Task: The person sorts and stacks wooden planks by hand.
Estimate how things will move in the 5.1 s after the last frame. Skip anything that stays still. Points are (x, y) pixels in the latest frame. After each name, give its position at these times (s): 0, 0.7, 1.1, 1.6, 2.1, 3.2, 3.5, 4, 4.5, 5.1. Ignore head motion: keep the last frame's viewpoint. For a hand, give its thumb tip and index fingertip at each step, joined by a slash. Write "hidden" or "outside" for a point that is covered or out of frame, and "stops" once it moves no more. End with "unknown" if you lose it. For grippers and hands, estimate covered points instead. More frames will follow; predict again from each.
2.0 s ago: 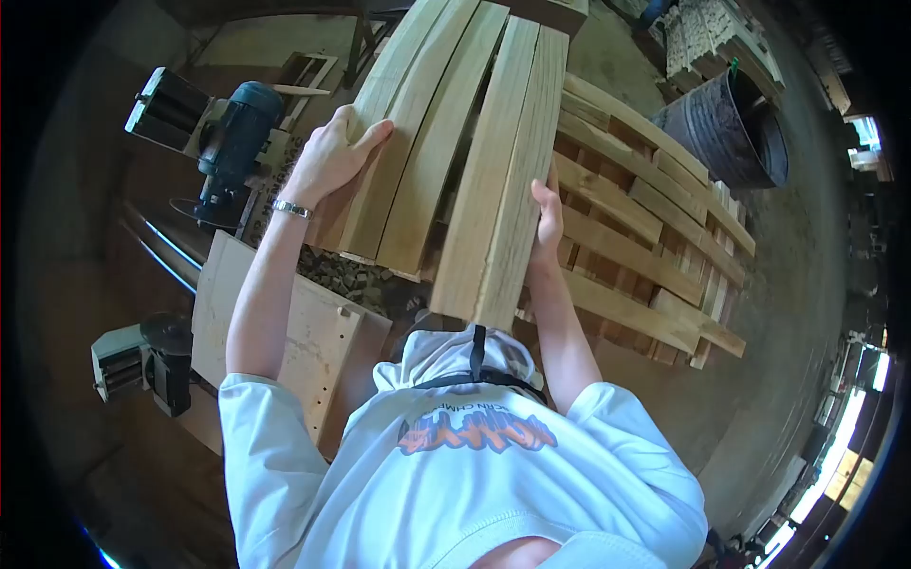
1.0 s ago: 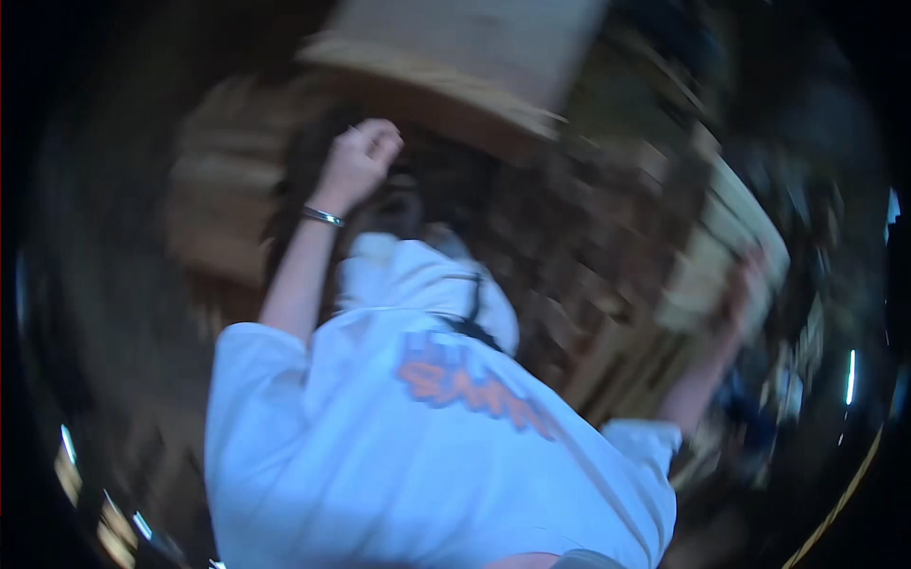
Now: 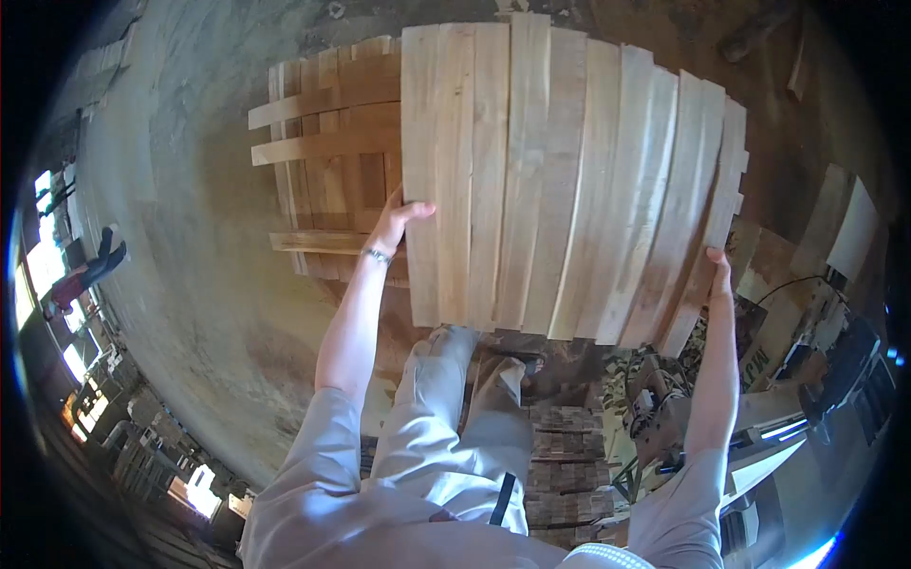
sliding wooden saw table: (754, 469) (754, 469) (754, 469) (754, 469) (754, 469) (754, 469) (718, 505) (744, 486) (779, 463) (788, 452)
bundle of dark-streaked wooden planks: (477, 178) (723, 484) (740, 490) (705, 480) (704, 470) (711, 468) (712, 478) (735, 454) (775, 437) (787, 430)
bundle of tan wooden planks: (655, 199) (735, 526) (683, 516) (668, 483) (678, 498) (686, 500) (687, 526) (721, 510) (771, 485) (784, 474)
left hand: (427, 213)/(420, 187) outside/(712, 529) (729, 542)/(761, 538) (743, 511)/(760, 500) (769, 464)/(762, 441) (751, 479)/(767, 461) (712, 522)/(725, 520) (745, 495)/(757, 489) (785, 470)/(792, 465) (797, 461)/(803, 457)
right hand: (710, 254)/(689, 242) (687, 564)/(720, 555) (679, 532)/(703, 527) (647, 544)/(651, 526) (647, 541)/(649, 523) (660, 536)/(657, 520) (682, 531)/(687, 535) (721, 515)/(723, 517) (771, 486)/(770, 489) (785, 472)/(784, 478)

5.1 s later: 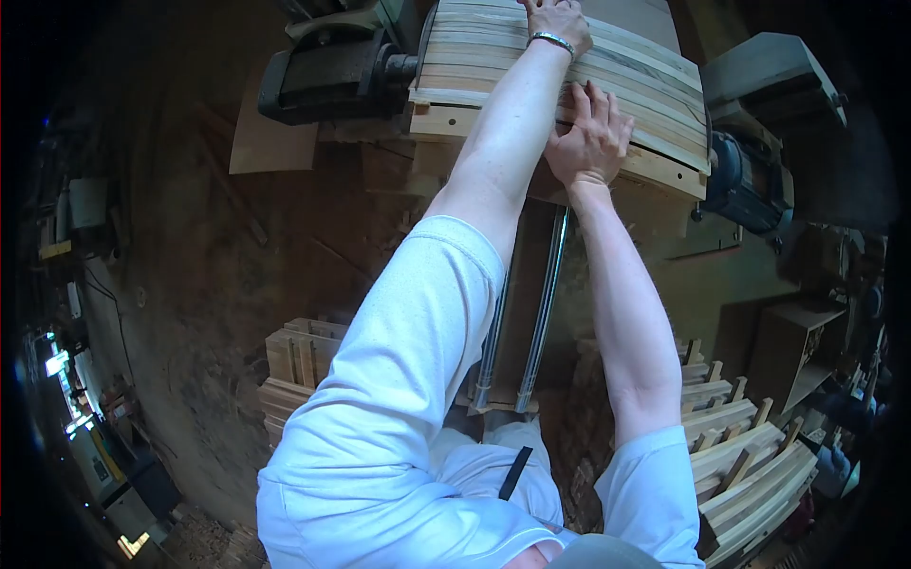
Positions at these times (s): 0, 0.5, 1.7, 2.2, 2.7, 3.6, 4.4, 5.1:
sliding wooden saw table: (562, 64) (568, 96) (534, 351) stops
bundle of dark-streaked wooden planks: (569, 46) (575, 95) (578, 403) outside outside (692, 558) (707, 554) outside
bundle of tan wooden planks: (562, 100) (573, 161) (549, 474) (540, 442) (552, 500) (724, 542) (742, 526) hidden
left hand: (574, 21)/(567, 4) (582, 73)/(568, 49) (523, 434)/(578, 373) (489, 458)/(535, 428) (489, 535)/(548, 494) (702, 562)/(700, 548) (758, 518)/(783, 480) (493, 541)/(488, 530)
right hand: (545, 112)/(578, 86) (533, 183)/(576, 145) (523, 489)/(538, 450) outside outside outside/(693, 551) outside/(691, 551) outside/(523, 551)

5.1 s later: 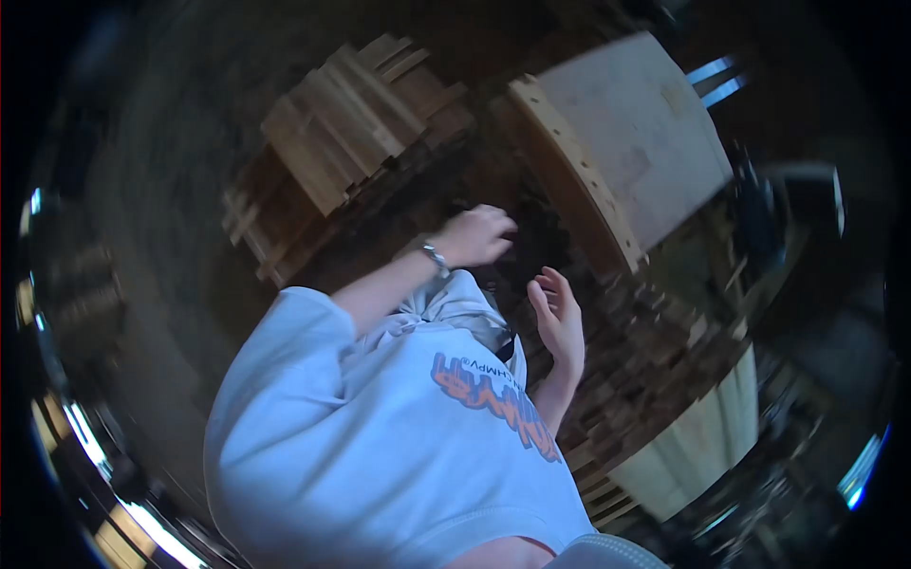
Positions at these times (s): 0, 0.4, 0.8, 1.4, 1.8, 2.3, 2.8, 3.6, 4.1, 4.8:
bundle of pale wooden planks: (313, 149) (313, 149) (312, 151) (322, 92) (613, 32) (653, 130) (639, 130) stops
bundle of tan wooden planks: (370, 102) (370, 102) (367, 103) (471, 25) (649, 149) (612, 163) (602, 155) (602, 161) (600, 166) (604, 156)
left hand: (509, 244)/(512, 229) (308, 189)/(305, 196) (307, 178)/(311, 184) (324, 159)/(312, 147) (544, 58)/(547, 9) (638, 142)/(669, 128) (554, 68)/(548, 68) (589, 47)/(578, 56) (559, 57)/(544, 66) (526, 69)/(511, 92)
right hand: (532, 284)/(545, 266) (402, 110)/(413, 112) (387, 93)/(401, 101) (487, 76)/(532, 51) (638, 167)/(672, 138) (677, 209)/(700, 218) (672, 256)/(655, 251) (701, 226)/(680, 220) (677, 244)/(657, 244) (658, 229)/(664, 239)

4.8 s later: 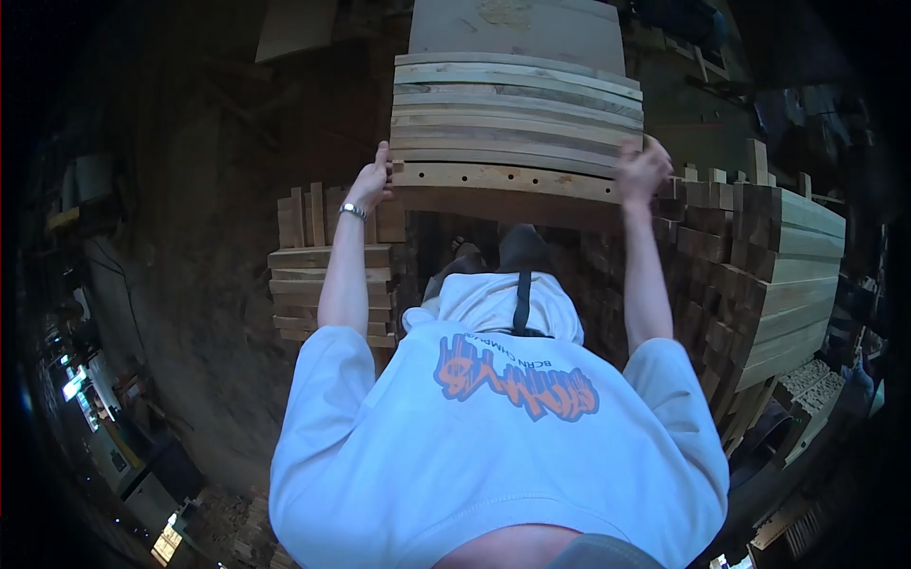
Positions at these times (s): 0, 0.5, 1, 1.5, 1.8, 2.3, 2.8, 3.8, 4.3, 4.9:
sliding wooden saw table: (515, 83) (518, 63) outside outside outside outside outside (515, 97) stops
bundle of pale wooden planks: (518, 88) (519, 73) outside outside outside outside outside (542, 74) (688, 268) (729, 484)
bundle of tan wooden planks: (515, 139) (516, 118) outside outside outside outside (518, 18) (540, 139) (530, 149) (542, 137)
left hand: (386, 143)/(400, 166) (540, 65)/(522, 38) outside outside outside outside outside (519, 100)/(541, 38) (495, 161)/(532, 105) (501, 151)/(542, 93)
right hand: (616, 141)/(628, 136) (500, 129)/(517, 109) (503, 2)/outside outside outside outside (495, 29)/(517, 8) (550, 123)/(552, 116) (598, 293)/(617, 255) (766, 494)/(772, 464)

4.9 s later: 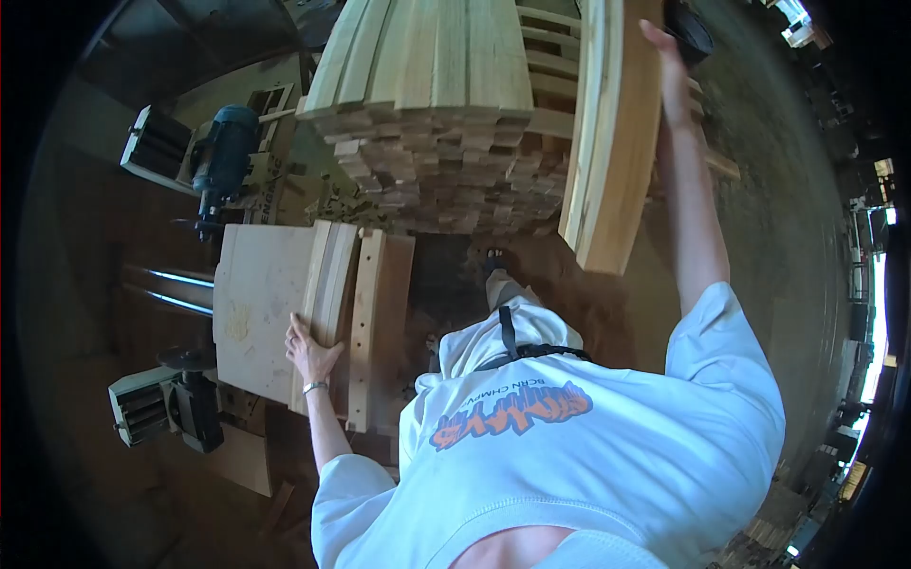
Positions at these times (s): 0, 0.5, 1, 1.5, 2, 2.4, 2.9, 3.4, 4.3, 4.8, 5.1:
bundle of pale wooden planks: (615, 128) (503, 51) (500, 49) (500, 49) (500, 49) (500, 49) (500, 49) (500, 49) hidden hidden hidden
bundle of tan wooden planks: (325, 313) (322, 309) (325, 308) (601, 119) (574, 61) (553, 62) (554, 44) (527, 77) hidden hidden hidden
bundle of pale wooden planks: hidden hidden hidden hidden hidden hidden hidden hidden (507, 465) (547, 474) (481, 514)
bundle of tan wooden planks: hidden hidden hidden hidden hidden hidden hidden hidden (452, 461) (426, 482) (358, 463)
left hand: (337, 346)/(288, 314) (339, 347)/(290, 314) (336, 350)/(296, 319) (589, 200)/(535, 107) (618, 131)/(600, 85) (507, 130)/(451, 139) (562, 119)/(495, 134) (541, 183)/(498, 185) (517, 471)/(519, 460) (552, 468)/(550, 464) (498, 508)/(489, 514)
right hand: (648, 35)/(607, 34) (539, 22)/(525, 35) (568, 40)/(572, 39) (628, 145)/(575, 116) (590, 21)/(571, 29) (570, 8)/(552, 17) outside outside (436, 472)/(425, 457) (433, 492)/(423, 476) (391, 452)/(338, 439)

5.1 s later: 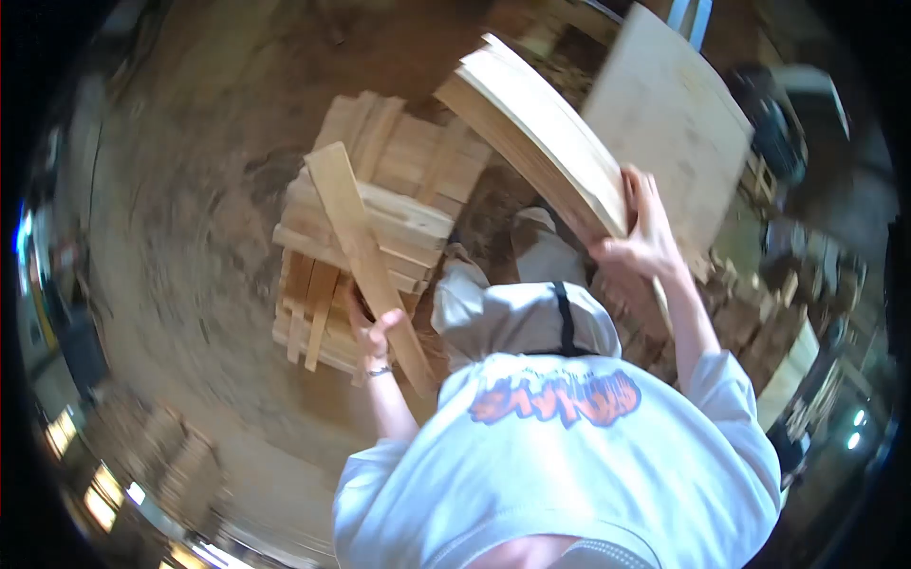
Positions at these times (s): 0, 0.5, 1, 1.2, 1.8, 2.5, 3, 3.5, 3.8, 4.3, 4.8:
bundle of pale wooden planks: (363, 263) (685, 133) (690, 160) (688, 154) (688, 154) (688, 154) (688, 154) (681, 150) (674, 148) stops
bundle of tan wooden planks: (548, 149) (677, 192) (641, 205) (630, 207) (647, 197) stops
left hand: (397, 311)/(361, 274) (661, 166)/(676, 94) (689, 157)/(701, 130) (628, 95)/(625, 74) (591, 170)/(569, 160) (578, 106)/(566, 103) (579, 96)/(570, 108) (603, 45)/(590, 47) (620, 52)/(603, 53) (603, 60)/(584, 66) (599, 78)/(589, 85)
right hand: (596, 245)/(619, 169) (679, 213)/(705, 169) (734, 238)/(730, 237) (730, 239)/(711, 235) (728, 233)/(713, 234) (725, 231)/(707, 229) (727, 231)/(705, 229) (753, 197)/(732, 189) (742, 196)/(723, 191) (738, 191)/(718, 193) (732, 212)/(714, 208)

